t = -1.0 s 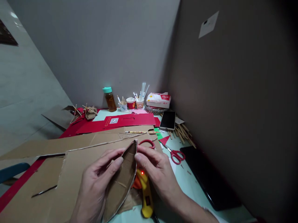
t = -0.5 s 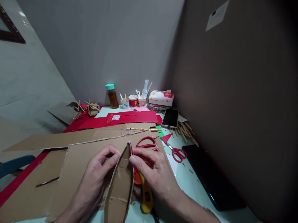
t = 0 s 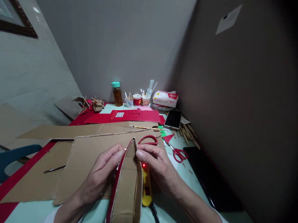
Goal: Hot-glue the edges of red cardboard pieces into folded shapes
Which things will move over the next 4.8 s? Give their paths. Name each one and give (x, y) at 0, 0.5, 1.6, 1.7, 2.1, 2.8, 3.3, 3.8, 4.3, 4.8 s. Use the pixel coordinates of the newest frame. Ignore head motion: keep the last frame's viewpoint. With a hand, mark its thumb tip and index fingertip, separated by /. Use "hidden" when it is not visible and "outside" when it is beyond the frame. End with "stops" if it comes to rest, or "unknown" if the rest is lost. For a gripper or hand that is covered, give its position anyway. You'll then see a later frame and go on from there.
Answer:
red cardboard boat shape: (127, 185) (138, 181) (130, 183) (129, 180) (131, 174) (130, 175) (128, 171) (128, 171) (119, 181) (114, 186)
left hand: (127, 150)/(123, 164) (130, 153)/(129, 158) (126, 149)/(127, 140) (124, 146)/(123, 134) (132, 156)/(131, 149) (129, 154)/(124, 138) (127, 152)/(122, 135) (130, 152)/(126, 143) (113, 140)/(116, 136) (116, 146)/(114, 150)
right hand: (135, 151)/(130, 150) (140, 144)/(133, 148) (132, 151)/(131, 152) (134, 148)/(133, 150) (136, 145)/(136, 145) (135, 146)/(134, 146) (133, 147)/(129, 140) (129, 152)/(127, 149) (121, 167)/(122, 158) (118, 178)/(116, 168)

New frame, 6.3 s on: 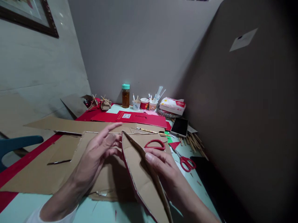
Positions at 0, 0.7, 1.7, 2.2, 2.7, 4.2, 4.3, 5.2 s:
red cardboard boat shape: (145, 178) (140, 166) (130, 172) (133, 176) (135, 173) (133, 171) (133, 171) (131, 148)
left hand: (120, 133)/(123, 125) (132, 152)/(138, 142) (141, 159)/(136, 149) (142, 158)/(140, 151) (142, 157)/(140, 157) (115, 168)/(138, 163) (121, 168)/(141, 161) (107, 161)/(106, 157)
right hand: (146, 152)/(140, 153) (143, 159)/(142, 147) (143, 168)/(138, 171) (146, 161)/(142, 158) (148, 157)/(144, 149) (145, 179)/(138, 158) (146, 178)/(139, 159) (152, 164)/(153, 147)

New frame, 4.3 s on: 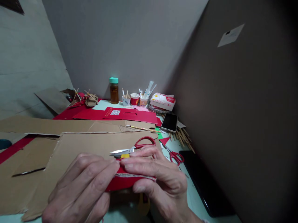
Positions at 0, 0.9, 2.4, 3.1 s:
red cardboard boat shape: (119, 180) (116, 154) (118, 169) (118, 166)
left hand: (107, 174)/(129, 166) (88, 169)/(86, 165) (129, 177)/(133, 165) (126, 181)/(131, 172)
right hand: (133, 190)/(124, 167) (141, 169)/(142, 152) (127, 180)/(125, 169) (119, 189)/(126, 178)

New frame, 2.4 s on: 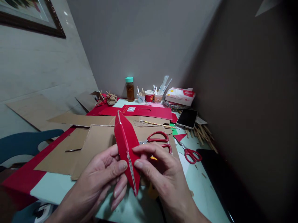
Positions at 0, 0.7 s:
left hand: (134, 159)/(139, 151) (133, 162)/(140, 158)
right hand: (133, 161)/(132, 153) (127, 166)/(133, 160)

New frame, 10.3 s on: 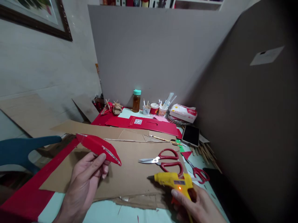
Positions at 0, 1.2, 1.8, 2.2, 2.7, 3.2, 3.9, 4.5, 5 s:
red cardboard boat shape: (99, 147) (141, 194) (147, 220) (149, 220) (152, 205) outside outside outside outside
right hand: (170, 187)/(176, 200) (160, 204)/(158, 195) outside/(157, 217) outside/(158, 211) (160, 211)/(154, 217) outside outside outside outside

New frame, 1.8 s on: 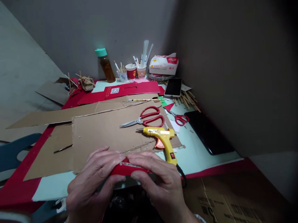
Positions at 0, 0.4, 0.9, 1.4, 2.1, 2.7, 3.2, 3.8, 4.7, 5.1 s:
red cardboard boat shape: (122, 168) (126, 167) (127, 156) (112, 194) (116, 203) (120, 211) (122, 211) (126, 214) (118, 214) (110, 207)
left hand: (119, 170)/(126, 163) (124, 172)/(129, 162) (119, 165)/(123, 151) (126, 132)/(136, 139) (132, 141)/(133, 160) (133, 144)/(130, 166) (134, 145)/(131, 166) (133, 147)/(132, 171) (127, 143)/(125, 166) (118, 136)/(118, 159)
right hand: (132, 170)/(126, 164) (134, 169)/(132, 159) (134, 158)/(129, 164) (117, 179)/(119, 189) (124, 186)/(132, 204) (121, 188)/(135, 206) (122, 187)/(136, 205) (124, 192)/(142, 209) (118, 190)/(133, 211) (111, 178)/(120, 200)

